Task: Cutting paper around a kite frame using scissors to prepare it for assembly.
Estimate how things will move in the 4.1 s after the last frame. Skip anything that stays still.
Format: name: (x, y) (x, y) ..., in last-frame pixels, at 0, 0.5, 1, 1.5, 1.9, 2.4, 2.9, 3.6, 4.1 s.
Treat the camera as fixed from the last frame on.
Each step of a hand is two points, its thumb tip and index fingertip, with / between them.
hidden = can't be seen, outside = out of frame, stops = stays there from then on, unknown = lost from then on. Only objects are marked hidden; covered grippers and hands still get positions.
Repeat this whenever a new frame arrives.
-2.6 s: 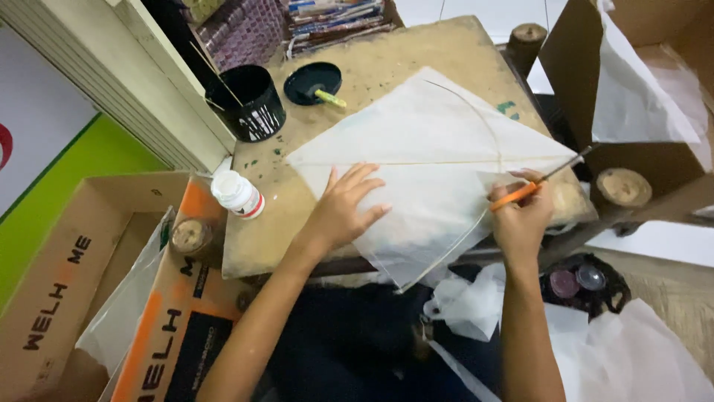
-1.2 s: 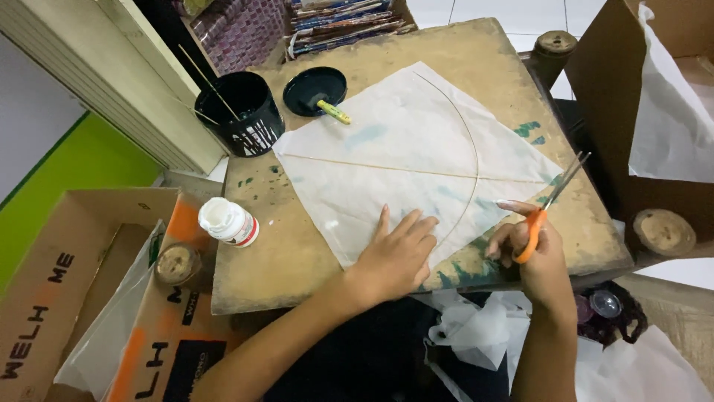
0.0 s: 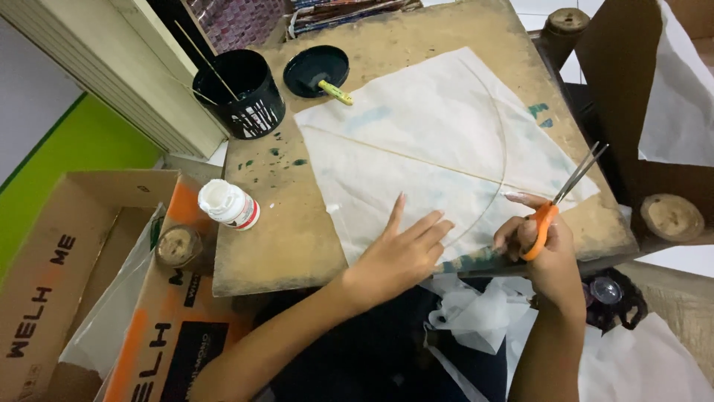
orange-handled scissors: (552, 207) (549, 207) (570, 223) (563, 280) (554, 312) (528, 330) (521, 326) (514, 313) (518, 305)
white paper kite with bamboo frame: (435, 165) (449, 165) (461, 145) (456, 146) (469, 153) (473, 161) (464, 165) stops
left hand: (432, 259)/(434, 249) (415, 254)/(413, 256) (373, 217)/(370, 219) (449, 233)/(444, 211) (459, 224)/(445, 214) (505, 251)/(510, 222) (492, 247)/(499, 216) stops
right hand: (528, 220)/(513, 195) (520, 217)/(511, 194) (544, 238)/(520, 212) (557, 306)/(521, 267) (555, 338)/(517, 305) (517, 354)/(489, 323) (515, 351)/(484, 324) (502, 329)/(481, 317) (499, 317)/(484, 311)

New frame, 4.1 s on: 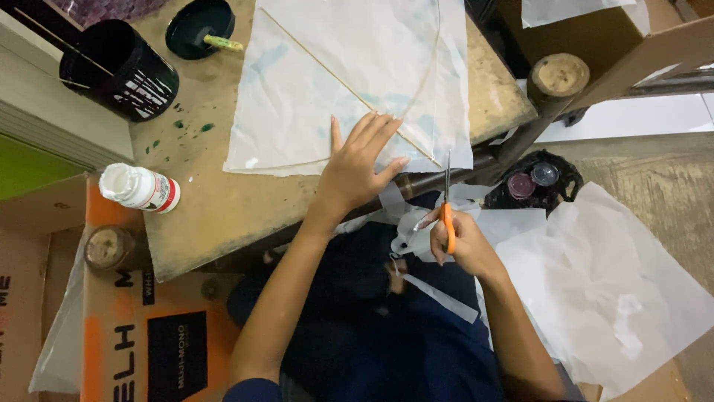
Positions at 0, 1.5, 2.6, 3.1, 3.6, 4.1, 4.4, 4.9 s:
orange-handled scissors: (447, 205) (447, 199) (448, 197) (446, 193) (447, 192) stops
left hand: (405, 159)/(402, 121) (406, 161)/(402, 125) (406, 164)/(401, 127) (405, 164)/(401, 127) (406, 164)/(401, 128) (406, 164)/(401, 129) (406, 166)/(401, 128) (404, 175)/(398, 133)
right hand: (431, 221)/(422, 221) (431, 215)/(421, 223) (433, 214)/(422, 220) (435, 208)/(422, 216) (432, 208)/(419, 216) (433, 203)/(416, 216) (435, 205)/(422, 215) (438, 196)/(424, 223)

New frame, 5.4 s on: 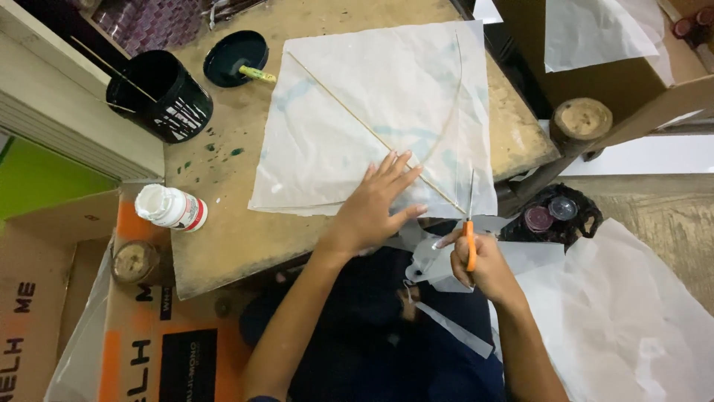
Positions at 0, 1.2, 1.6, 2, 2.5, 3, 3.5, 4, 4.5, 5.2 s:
white paper kite with bamboo frame: (379, 123) (371, 137) (373, 136) (373, 136) (372, 136) (372, 136) (371, 136) (370, 137) (370, 148) (368, 155)
left hand: (427, 211)/(425, 168) (428, 190)/(423, 144) (430, 188)/(426, 145) (433, 195)/(425, 145) (434, 206)/(427, 147) (435, 204)/(428, 145) (433, 207)/(428, 147) (433, 208)/(427, 149) (433, 224)/(429, 162) (431, 231)/(428, 169)
right hand: (456, 240)/(443, 247) (468, 249)/(444, 259) (465, 249)/(446, 258) (462, 248)/(444, 256) (460, 244)/(447, 255) (465, 246)/(452, 261) (462, 233)/(448, 254) (463, 226)/(451, 247) (463, 235)/(470, 281) (458, 240)/(467, 267)

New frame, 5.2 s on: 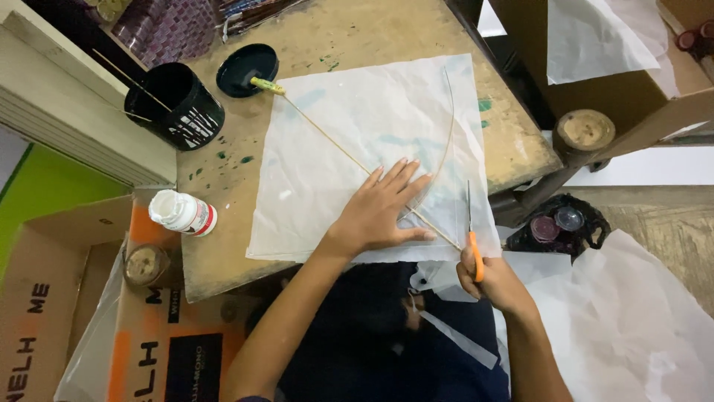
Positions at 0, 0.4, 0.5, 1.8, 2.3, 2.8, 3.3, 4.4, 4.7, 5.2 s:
white paper kite with bamboo frame: (373, 163) (372, 165) (373, 164) (372, 178) (371, 177) (368, 179) (368, 181) (365, 185) (364, 190) (364, 191)
left hand: (433, 238)/(431, 177) (431, 225)/(426, 170) (431, 224)/(426, 170) (431, 252)/(427, 195) (428, 230)/(422, 177) (428, 235)/(424, 182) (428, 237)/(422, 183) (429, 243)/(422, 187) (429, 250)/(423, 193) (420, 211)/(414, 169)
right hand: (460, 248)/(469, 275) (461, 250)/(466, 277) (458, 251)/(466, 279) (457, 252)/(463, 290) (451, 258)/(465, 296) (455, 248)/(462, 272) (459, 252)/(463, 272) (455, 254)/(466, 279) stops

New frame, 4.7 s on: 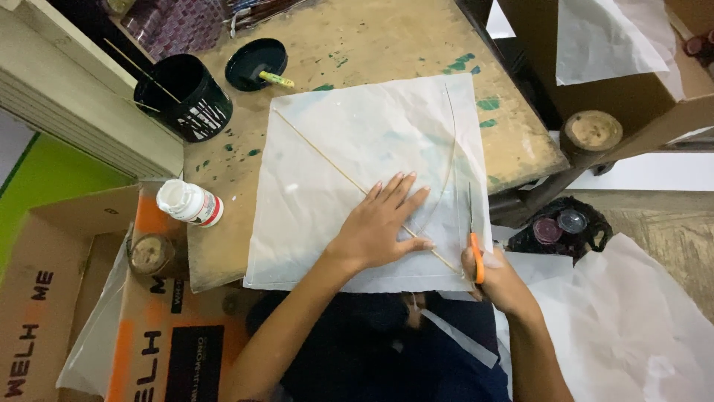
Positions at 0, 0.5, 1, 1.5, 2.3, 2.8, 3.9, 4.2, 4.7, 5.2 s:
white paper kite with bamboo frame: (370, 186) (370, 187) (370, 187) (370, 187) (369, 184) (369, 185) (369, 184) (367, 192) (360, 201) (359, 207)
left hand: (434, 247)/(429, 190) (425, 209)/(420, 167) (414, 219)/(405, 179) (416, 220)/(409, 182) (429, 199)/(426, 154) (431, 199)/(426, 149) (416, 220)/(422, 169) (412, 231)/(419, 180) (413, 229)/(418, 182) (423, 195)/(417, 151)
right hand: (457, 251)/(466, 273) (461, 258)/(467, 278) (457, 266)/(467, 280) (456, 267)/(466, 278) (460, 253)/(462, 259) (461, 247)/(463, 257) (462, 265)/(464, 269) (460, 255)/(459, 266) (453, 272)/(458, 269) (454, 267)/(455, 258)

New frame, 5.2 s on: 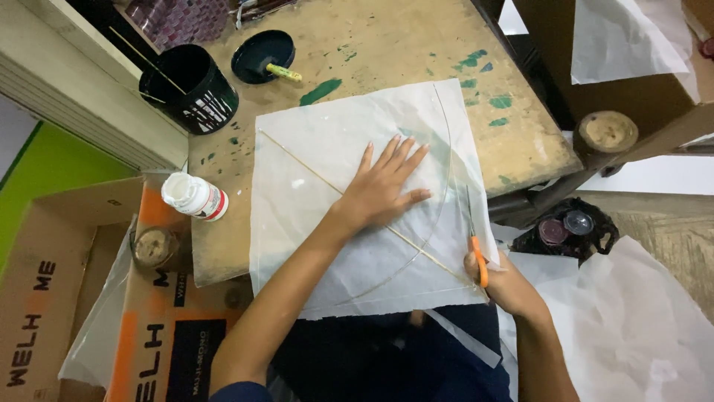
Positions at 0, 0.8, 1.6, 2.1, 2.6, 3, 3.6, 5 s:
white paper kite with bamboo frame: (366, 203) (366, 204) (368, 204) (367, 204) (367, 208) (368, 211) (368, 217) (365, 232)
left hand: (432, 193)/(427, 148) (433, 197)/(428, 151) (433, 198)/(429, 154) (433, 200)/(429, 154) (434, 206)/(429, 160) (434, 209)/(428, 162) (435, 216)/(431, 167) (426, 231)/(419, 179)
right hand: (460, 266)/(461, 257) (463, 253)/(459, 257) (468, 259)/(466, 265) (465, 252)/(460, 257) (463, 248)/(462, 259) (463, 245)/(460, 256) (468, 249)/(463, 263) (458, 244)/(455, 265)

